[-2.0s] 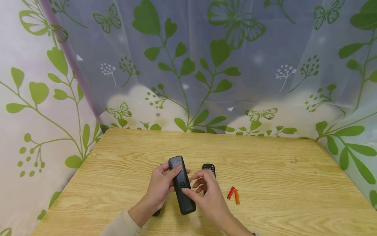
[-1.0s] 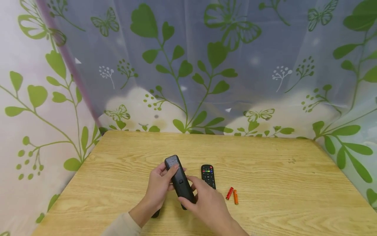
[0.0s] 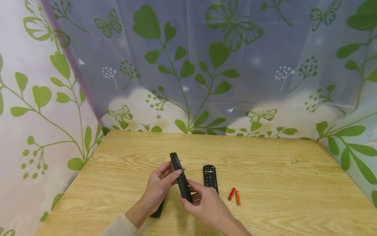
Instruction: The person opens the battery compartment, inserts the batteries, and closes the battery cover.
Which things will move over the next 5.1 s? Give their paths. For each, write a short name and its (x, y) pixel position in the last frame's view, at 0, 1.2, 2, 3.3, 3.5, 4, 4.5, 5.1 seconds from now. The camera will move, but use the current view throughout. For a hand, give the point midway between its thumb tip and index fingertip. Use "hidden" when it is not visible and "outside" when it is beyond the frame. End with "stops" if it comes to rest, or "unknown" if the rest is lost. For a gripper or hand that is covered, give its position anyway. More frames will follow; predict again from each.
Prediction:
black remote with white buttons: (181, 179) (188, 182) (188, 187) (190, 184) stops
long black remote: (158, 210) (158, 210) (158, 210) (158, 210) (158, 210) (158, 210) (161, 191) (160, 191)
left hand: (180, 164) (188, 163) (192, 174) (177, 165) (172, 168) (163, 175) (165, 181) (165, 182)
right hand: (182, 185) (231, 168) (246, 165) (231, 168) (219, 169) (192, 178) (182, 188) (180, 191)

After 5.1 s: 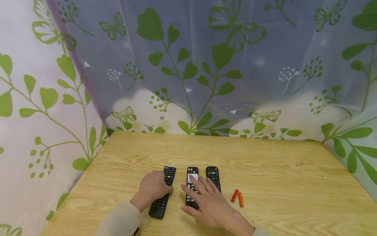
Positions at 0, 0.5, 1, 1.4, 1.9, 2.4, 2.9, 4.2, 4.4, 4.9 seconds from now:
long black remote: (163, 191) (168, 180) (163, 170) (166, 168) (168, 170) (162, 173) (160, 177) (169, 175) stops
black battery cover: hidden hidden (163, 192) (167, 192) (169, 194) (167, 196) (170, 197) (232, 160) (251, 158) (278, 168)
left hand: (168, 183) (172, 170) (169, 157) (171, 155) (175, 157) (171, 158) stops
right hand: (183, 192) (183, 186) (180, 182) (170, 185) (169, 188) (170, 190) (170, 190) (229, 158) (246, 155) (270, 165)

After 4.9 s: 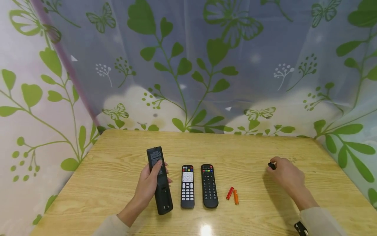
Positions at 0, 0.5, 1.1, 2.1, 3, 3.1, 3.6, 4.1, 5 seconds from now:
black battery cover: (272, 166) (271, 170) (271, 171) (273, 176) stops
orange battery: (236, 197) (236, 197) (236, 197) (237, 198) (230, 191) (226, 190) (202, 188) (183, 199) (171, 203)
right hand: (264, 162) (264, 167) (265, 168) (230, 188) (227, 184) (223, 182) (200, 180) (181, 190) (170, 201)

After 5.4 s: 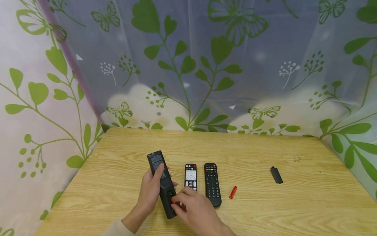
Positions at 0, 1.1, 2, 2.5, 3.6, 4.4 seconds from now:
left hand: (166, 162) (161, 162) (157, 160) (160, 160) stops
right hand: (173, 201) (171, 199) (172, 199) (173, 201) (179, 198) (228, 175)

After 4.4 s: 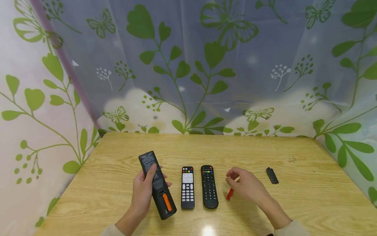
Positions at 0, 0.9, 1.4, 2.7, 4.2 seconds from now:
orange battery: (167, 203) (167, 204) (168, 204) hidden (174, 210)
red battery: (230, 194) (231, 196) (215, 186) (168, 208) (170, 211)
right hand: (224, 176) (227, 188) (213, 178) (167, 200) (165, 201)

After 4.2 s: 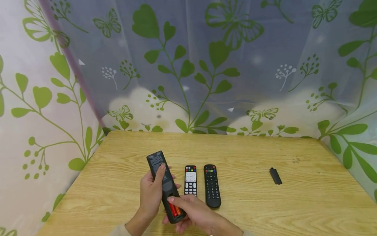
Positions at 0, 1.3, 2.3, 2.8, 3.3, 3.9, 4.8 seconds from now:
black battery cover: (276, 176) (276, 176) (276, 176) (276, 176) (276, 176) (274, 171) (251, 170)
orange battery: (177, 208) (175, 204) (181, 197) (179, 198) (177, 198) stops
red battery: (173, 209) (172, 209) (178, 199) (175, 200) (174, 200) stops
right hand: (168, 199) (168, 198) (191, 188) (231, 165) (262, 165) (266, 168) (244, 164)

